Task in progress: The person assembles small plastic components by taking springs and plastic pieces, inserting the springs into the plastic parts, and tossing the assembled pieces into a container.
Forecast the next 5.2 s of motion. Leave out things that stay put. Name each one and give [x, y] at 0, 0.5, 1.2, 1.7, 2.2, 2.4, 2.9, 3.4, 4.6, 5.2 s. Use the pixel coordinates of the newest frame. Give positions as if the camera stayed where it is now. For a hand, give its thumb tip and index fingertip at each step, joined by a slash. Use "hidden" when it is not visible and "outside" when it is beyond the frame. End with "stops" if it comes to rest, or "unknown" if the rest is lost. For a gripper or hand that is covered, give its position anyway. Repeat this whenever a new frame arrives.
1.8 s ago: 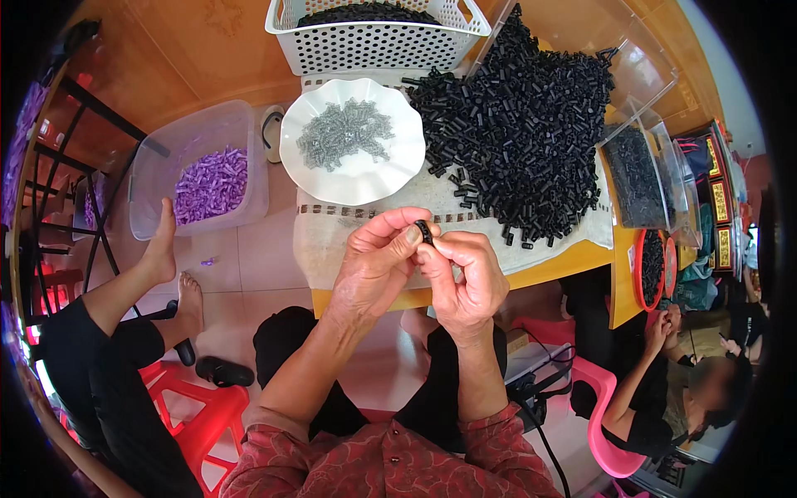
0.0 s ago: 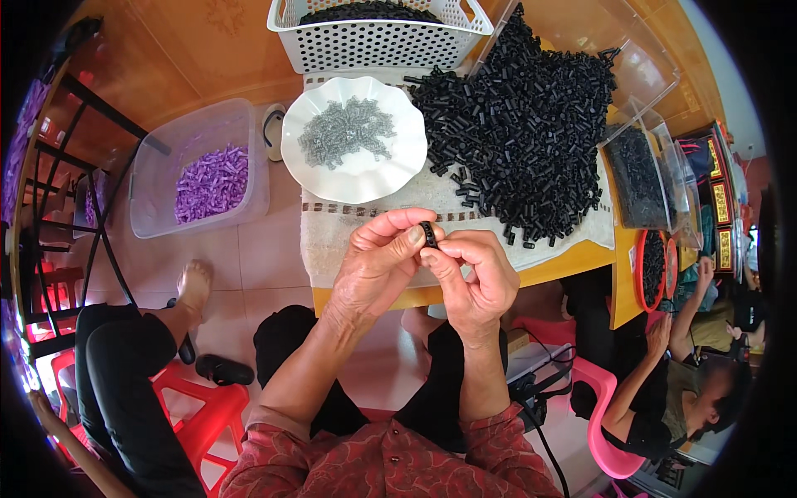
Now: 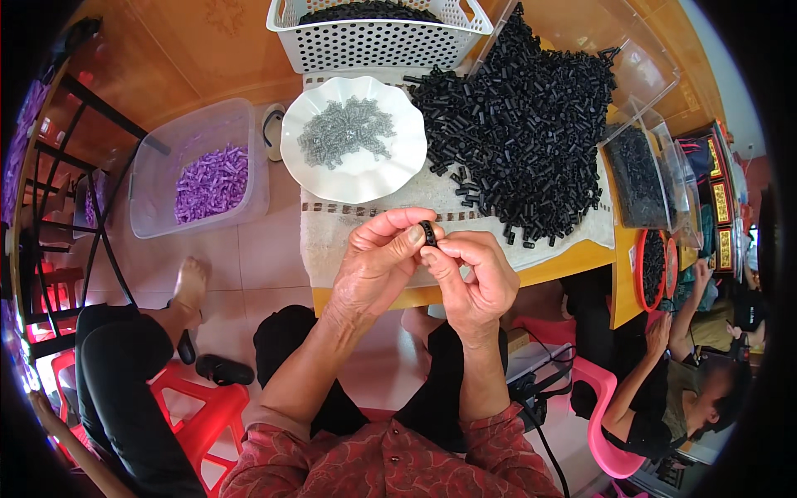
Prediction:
black plastic cord lock: [428, 233] [433, 237] [437, 242] [435, 242] [444, 237] [444, 239] [444, 242] [430, 230] hidden hidden
left hand: [412, 232]/[428, 214] [419, 238]/[433, 218] [425, 241]/[437, 219] [426, 238]/[435, 201] [435, 260]/[448, 208] [440, 274]/[448, 214] [435, 272]/[445, 217] [420, 226]/[433, 198] [399, 204]/[402, 189] [396, 220]/[399, 207]
right hand: [427, 250]/[445, 247] [435, 253]/[447, 249] [428, 258]/[459, 222] [422, 260]/[448, 219] [432, 250]/[457, 223] [438, 251]/[459, 227] [438, 251]/[461, 230] [431, 251]/[456, 213] [485, 214]/[486, 196] [489, 223]/[482, 210]

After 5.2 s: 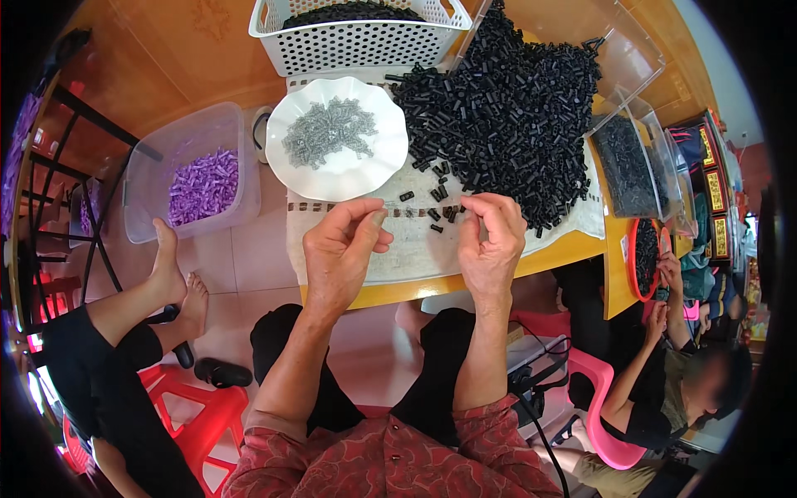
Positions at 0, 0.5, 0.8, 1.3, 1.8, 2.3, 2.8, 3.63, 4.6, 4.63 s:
black plastic barrel piece: [406, 195] [406, 195] [408, 194] [391, 222] [326, 194] [339, 201] [370, 217] [386, 222] stops
small metal spring: hidden hidden hidden hidden hidden hidden [407, 211] [396, 230] hidden hidden
left hand: [378, 217]/[381, 204] [378, 222]/[379, 211] [378, 221]/[379, 211] [376, 219]/[385, 206] [315, 200]/[327, 176] [329, 207]/[343, 184] [362, 224]/[376, 199] [375, 225]/[384, 204] stops
right hand: [472, 217]/[464, 204] [422, 201]/[420, 184] [420, 202]/[421, 195] [409, 222]/[411, 215] [415, 216]/[415, 210] [403, 211]/[406, 208] [414, 216]/[419, 214] [404, 239]/[410, 229] [459, 214]/[464, 214] [457, 216]/[462, 215]

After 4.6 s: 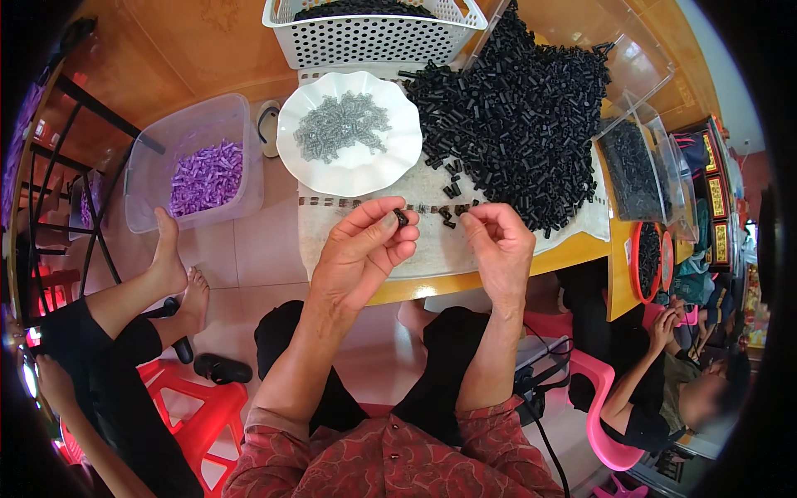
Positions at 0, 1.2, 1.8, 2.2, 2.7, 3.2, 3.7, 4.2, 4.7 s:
black plastic plunger: [461, 210] [434, 232] [421, 231] [419, 232] hidden hidden hidden hidden hidden
left hand: [386, 218]/[399, 202] [396, 225]/[406, 205] [397, 225]/[406, 207] [398, 225]/[405, 206] [401, 228]/[408, 211] [395, 225]/[406, 207] [391, 224]/[400, 202] [388, 224]/[400, 203] [396, 232]/[404, 214]
right hand: [469, 214]/[473, 214] [436, 246]/[444, 230] [427, 246]/[434, 237] [428, 244]/[431, 237] [423, 242]/[428, 241] [416, 242]/[428, 231] [410, 241]/[420, 230] [411, 238]/[421, 233] [411, 242]/[423, 239]

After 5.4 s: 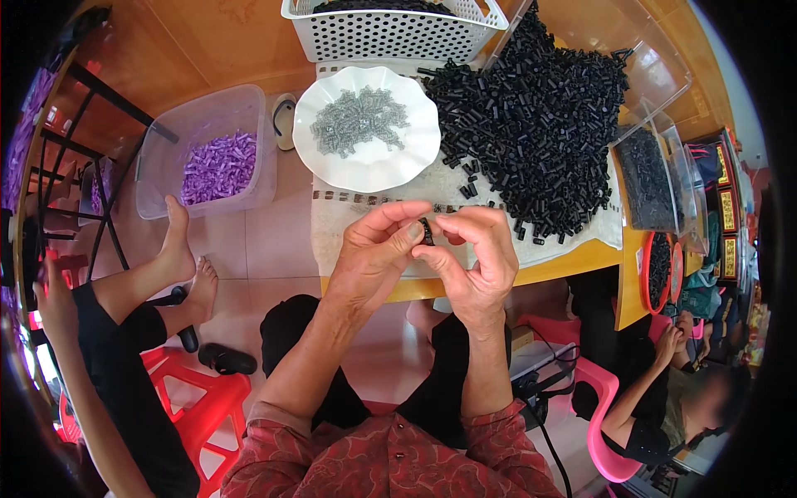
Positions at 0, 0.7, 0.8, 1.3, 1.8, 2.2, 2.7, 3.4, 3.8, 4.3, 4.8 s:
black plastic barrel piece: [426, 232] [440, 235] [439, 238] [439, 245] [434, 235] [407, 185] hidden hidden hidden hidden hidden
black plastic barrel piece: hidden hidden hidden hidden hidden hidden [457, 213] [455, 211] [454, 214] [449, 222] [445, 228]
left hand: [414, 228]/[422, 200] [433, 258]/[444, 208] [436, 273]/[446, 214] [432, 275]/[438, 219] [428, 241]/[438, 201] [407, 195]/[410, 170] outside [347, 207]/[351, 195] [355, 239]/[358, 227] [384, 236]/[385, 228] [408, 233]/[421, 225]
right hand: [419, 245]/[443, 220] [429, 253]/[450, 224] [429, 255]/[451, 228] [430, 257]/[452, 239] [427, 250]/[448, 216] [457, 221]/[472, 199] [497, 204]/[502, 195] [467, 223]/[468, 213] [460, 226]/[466, 214] [453, 232]/[462, 217] [450, 236]/[457, 223]

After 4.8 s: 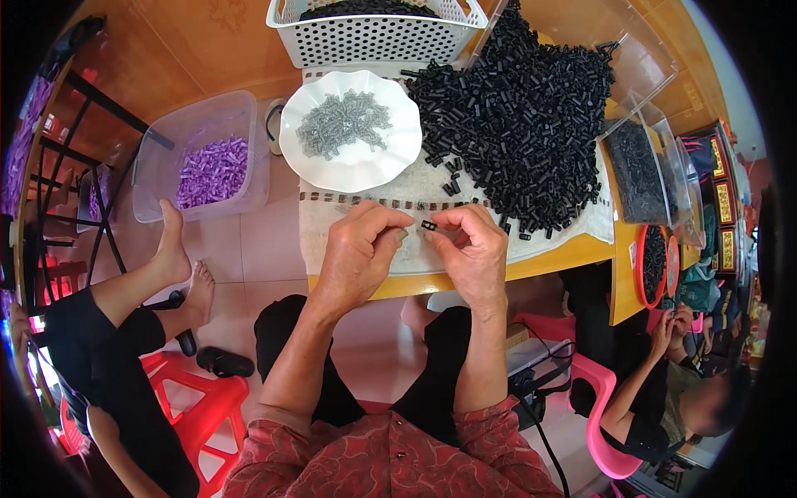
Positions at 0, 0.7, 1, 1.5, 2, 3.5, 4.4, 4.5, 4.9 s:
black plastic barrel piece: [428, 225] [429, 226] [429, 226] [426, 225] [422, 223] [417, 216] [420, 233] [422, 235] [425, 242]
small metal spring: hidden hidden hidden hidden [444, 215] [432, 219] [432, 236] hidden hidden
left hand: [391, 232]/[404, 224] [400, 229]/[409, 211] [406, 224]/[411, 209] [423, 239]/[427, 227] [414, 228]/[423, 210] [411, 226]/[418, 202] [416, 243]/[424, 221] [415, 245]/[424, 222] [421, 254]/[427, 229]
right hand: [434, 234]/[440, 220] [424, 234]/[424, 225] [449, 221]/[450, 213] [460, 214]/[462, 206] [449, 220]/[452, 213] [440, 227]/[445, 218] [436, 241]/[440, 236] [436, 243]/[441, 238] [433, 252]/[441, 251]

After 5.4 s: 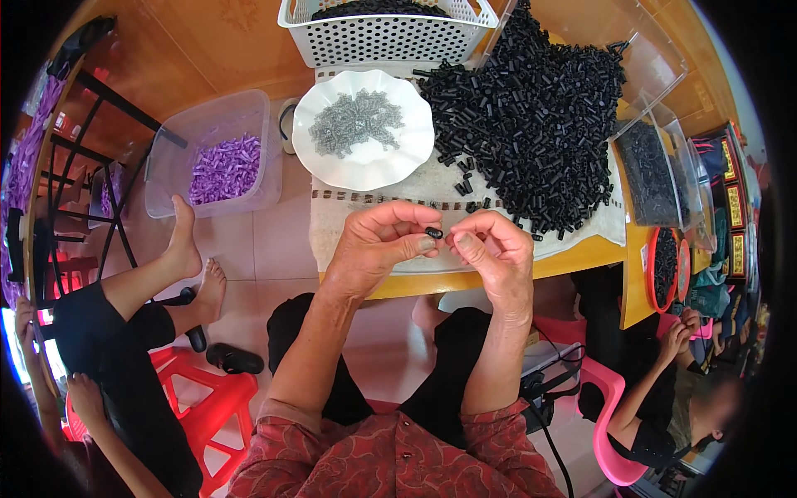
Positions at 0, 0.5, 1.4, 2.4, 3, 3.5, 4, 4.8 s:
black plastic barrel piece: [433, 232] [435, 230] [405, 206] [346, 185] [373, 193] [372, 191] [383, 196] [400, 204]
left hand: [426, 242]/[433, 216] [429, 239]/[435, 211] [393, 207]/[404, 191] [334, 189]/[343, 165] [365, 200]/[371, 173] [363, 199]/[371, 174] unknown
right hand: [454, 237]/[454, 229] [446, 237]/[448, 232] [495, 206]/[497, 206] [408, 216]/[409, 210] [398, 215]/[401, 208] [427, 221]/[432, 220] [478, 212]/[483, 207] [482, 208]/[482, 198]

